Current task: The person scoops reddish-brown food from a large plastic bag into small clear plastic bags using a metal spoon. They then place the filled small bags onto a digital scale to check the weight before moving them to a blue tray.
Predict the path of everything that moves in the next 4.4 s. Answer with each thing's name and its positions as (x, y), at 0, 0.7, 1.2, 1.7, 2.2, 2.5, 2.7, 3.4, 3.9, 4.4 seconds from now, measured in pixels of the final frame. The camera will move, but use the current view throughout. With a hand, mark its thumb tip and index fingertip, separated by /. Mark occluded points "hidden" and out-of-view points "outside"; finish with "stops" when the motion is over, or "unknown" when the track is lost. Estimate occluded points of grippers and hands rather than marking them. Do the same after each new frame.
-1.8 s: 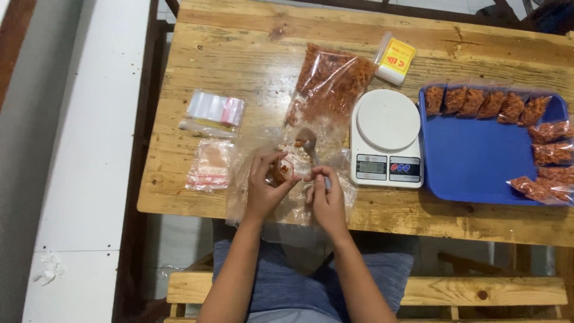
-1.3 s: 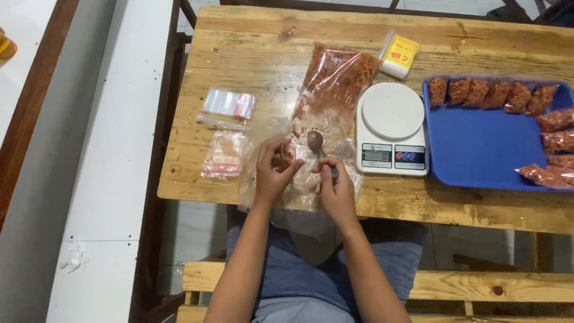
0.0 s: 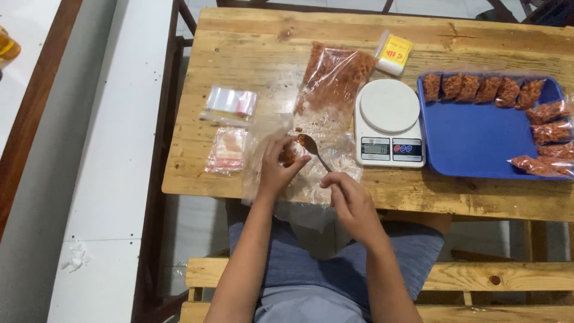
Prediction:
metal spoon: (323, 162) (322, 151) (331, 150) (329, 158) (332, 124) (324, 121) (326, 129) (332, 134) (337, 143) (352, 158)
left hand: (311, 159)/(297, 138) (304, 150)/(289, 134) (307, 153)/(292, 137) (310, 159)/(296, 139) (311, 158)/(296, 139) (311, 157)/(297, 139) (311, 157)/(296, 138) (309, 156)/(295, 138) (314, 164)/(296, 137) (314, 165)/(300, 142)
right hand: (335, 185)/(322, 184) (328, 160)/(319, 157) (345, 164)/(335, 164) (343, 182)/(329, 183) (329, 142)/(321, 131) (318, 143)/(310, 134) (327, 147)/(317, 140) (332, 134)/(322, 130) (350, 151)/(338, 147) (372, 170)/(358, 169)

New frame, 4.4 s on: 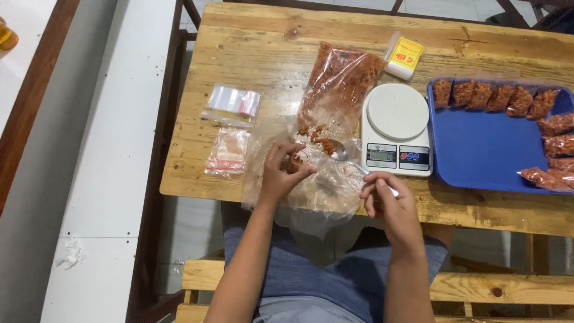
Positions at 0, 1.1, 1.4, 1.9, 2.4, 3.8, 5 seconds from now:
metal spoon: (359, 167) (353, 156) (347, 151) (330, 145) (349, 160) (333, 173) (336, 171)
small clear bag of reddish-brown food: (293, 162) (293, 163) (293, 163) (292, 161) (292, 161) (284, 154) (279, 154)
left hand: (319, 172)/(305, 148) (319, 171)/(306, 145) (318, 171)/(302, 142) (317, 169)/(299, 143) (317, 168)/(300, 144) (305, 158)/(286, 141) (301, 158)/(282, 144)
right hand: (379, 180)/(364, 178) (377, 165)/(357, 166) (357, 157)/(343, 156) (343, 149)/(333, 147) (371, 167)/(358, 165) (345, 183)/(332, 184) (357, 181)/(347, 179)

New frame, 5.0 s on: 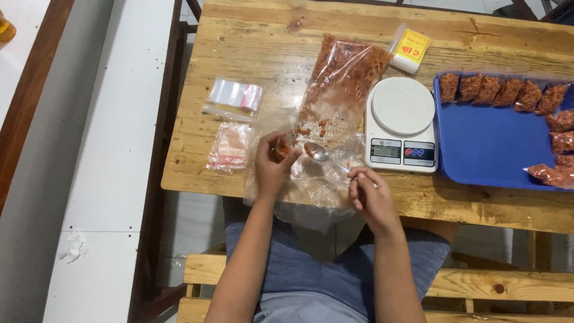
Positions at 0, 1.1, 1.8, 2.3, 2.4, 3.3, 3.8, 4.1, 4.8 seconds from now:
metal spoon: (339, 166) (337, 153) (327, 140) (343, 164) (341, 167) (330, 162) (355, 146) (352, 139) (323, 134)
small clear bag of reddish-brown food: (282, 149) (290, 154) (289, 152) (292, 154) (292, 155) (294, 157) (293, 149) stops
left hand: (303, 153)/(284, 139) (320, 164)/(295, 132) (317, 165)/(295, 134) (320, 166)/(300, 138) (319, 166)/(300, 137) (317, 164)/(305, 138) (303, 157)/(282, 130) (281, 141)/(283, 124) (279, 147)/(287, 123)
right hand: (361, 176)/(351, 175) (350, 159)/(337, 160) (341, 149)/(328, 148) (366, 176)/(351, 179) (361, 180)/(344, 182) (344, 185)/(334, 178) (375, 163)/(359, 161) (366, 148)/(352, 147) (333, 141)/(320, 141)

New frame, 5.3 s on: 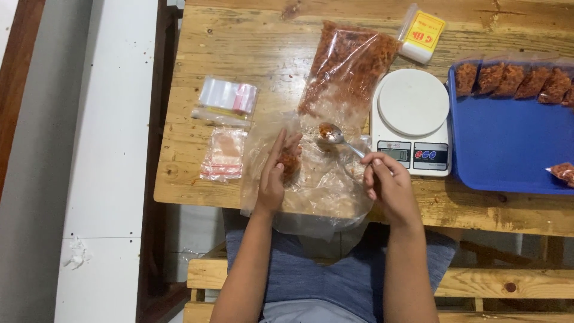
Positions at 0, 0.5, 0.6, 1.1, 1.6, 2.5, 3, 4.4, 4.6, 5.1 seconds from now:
metal spoon: (354, 150) (356, 172) (353, 179) (335, 177) (369, 152) (344, 147) (338, 179) (336, 142) (340, 154) (332, 140)
small clear bag of reddish-brown food: (290, 161) (292, 166) (292, 167) (296, 173) (290, 168) (289, 168) (292, 168) (290, 166) stops
left hand: (280, 162)/(282, 129) (308, 168)/(278, 132) (307, 167)/(269, 129) (322, 180)/(290, 135) (316, 174)/(283, 139) (318, 175)/(285, 138) (317, 176)/(287, 139) (317, 174)/(285, 139) (317, 170)/(282, 136) (315, 169)/(280, 136)
right hand: (377, 162)/(361, 160) (386, 183)/(370, 185) (383, 185)/(365, 189) (348, 184)/(335, 183) (392, 153)/(377, 161) (370, 151)/(361, 155) (356, 199)/(346, 201) (358, 150)/(345, 154) (359, 159)/(347, 166) (353, 143)/(342, 147)

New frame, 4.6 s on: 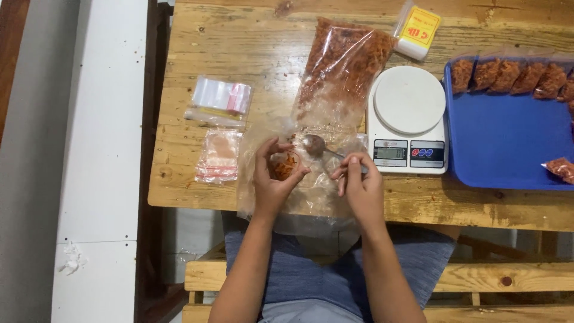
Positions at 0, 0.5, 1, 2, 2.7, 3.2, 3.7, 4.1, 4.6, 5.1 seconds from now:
metal spoon: (335, 154) (327, 140) (332, 143) (317, 135) (351, 172) (345, 179) (349, 137) (326, 125) (335, 140) (345, 176)
left hand: (313, 170)/(276, 137) (311, 170)/(275, 137) (311, 171)/(274, 137) (310, 171)/(275, 137) (314, 178)/(282, 142) (314, 180)/(289, 145) (314, 178)/(283, 142) stops
right hand: (355, 159)/(343, 166) (349, 143)/(338, 147) (345, 149)/(333, 153) (333, 139)/(322, 143) (382, 182)/(369, 190) (362, 205)/(354, 208) (360, 148)/(350, 152) (325, 130)/(316, 134) (357, 150)/(345, 155) (369, 194)/(357, 200)

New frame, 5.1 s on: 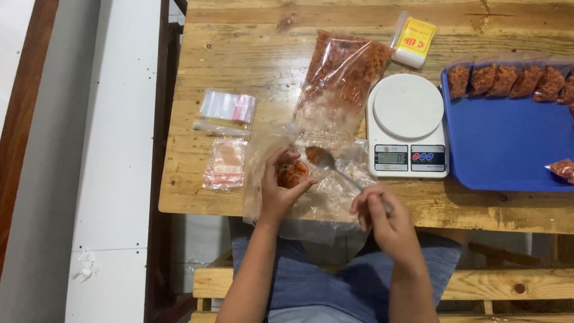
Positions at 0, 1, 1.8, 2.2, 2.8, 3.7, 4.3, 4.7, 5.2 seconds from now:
metal spoon: (346, 179) (332, 136) (343, 166) (341, 176) (319, 148) (338, 182) (335, 148) stops
small clear bag of reddish-brown food: (291, 173) (291, 173) (290, 173) (290, 173) (289, 173) (288, 174) (285, 171) (322, 178) (323, 171)
left hand: (316, 181)/(284, 146) (317, 182)/(285, 147) (315, 181)/(283, 147) (313, 179)/(285, 147) (314, 180)/(280, 146) (309, 180)/(283, 148) (272, 167)/(279, 141) (319, 181)/(326, 156) (342, 184)/(333, 168)
right hand: (370, 194)/(358, 201) (336, 148)/(327, 149) (370, 181)/(357, 187) (360, 203)/(350, 209) (333, 149)/(322, 155) (359, 210)/(351, 215) (329, 180)/(336, 161) (318, 194)/(318, 176) (330, 189)/(334, 164)

